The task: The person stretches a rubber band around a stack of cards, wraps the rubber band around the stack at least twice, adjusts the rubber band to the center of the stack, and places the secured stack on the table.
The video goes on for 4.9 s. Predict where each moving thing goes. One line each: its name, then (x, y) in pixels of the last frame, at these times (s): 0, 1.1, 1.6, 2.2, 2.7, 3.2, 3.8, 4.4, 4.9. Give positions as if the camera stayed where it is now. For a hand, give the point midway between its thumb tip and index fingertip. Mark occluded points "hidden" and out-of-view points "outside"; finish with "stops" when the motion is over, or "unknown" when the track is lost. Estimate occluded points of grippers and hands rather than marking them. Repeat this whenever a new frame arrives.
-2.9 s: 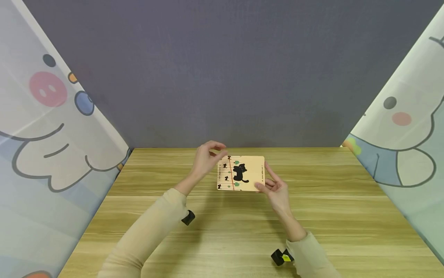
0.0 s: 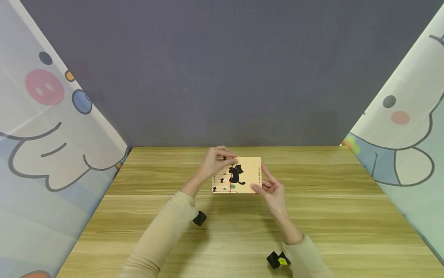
stack of cream cards with a black cat picture: (237, 175) (242, 166) (242, 162) (242, 162) (240, 165) (239, 167) stops
thin red rubber band: (231, 175) (235, 165) (237, 161) (237, 161) (235, 164) (235, 166) stops
left hand: (237, 161) (224, 167) (227, 183) (233, 184) (236, 185) (238, 188) (240, 189) (236, 189) (234, 192)
right hand: (258, 177) (265, 171) (266, 169) (266, 169) (263, 170) (262, 172) stops

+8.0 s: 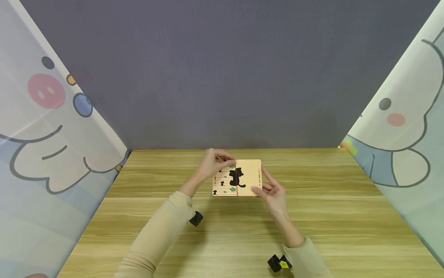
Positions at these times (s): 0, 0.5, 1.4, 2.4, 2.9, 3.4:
left hand: (236, 163) (239, 164) (223, 156) (221, 176) stops

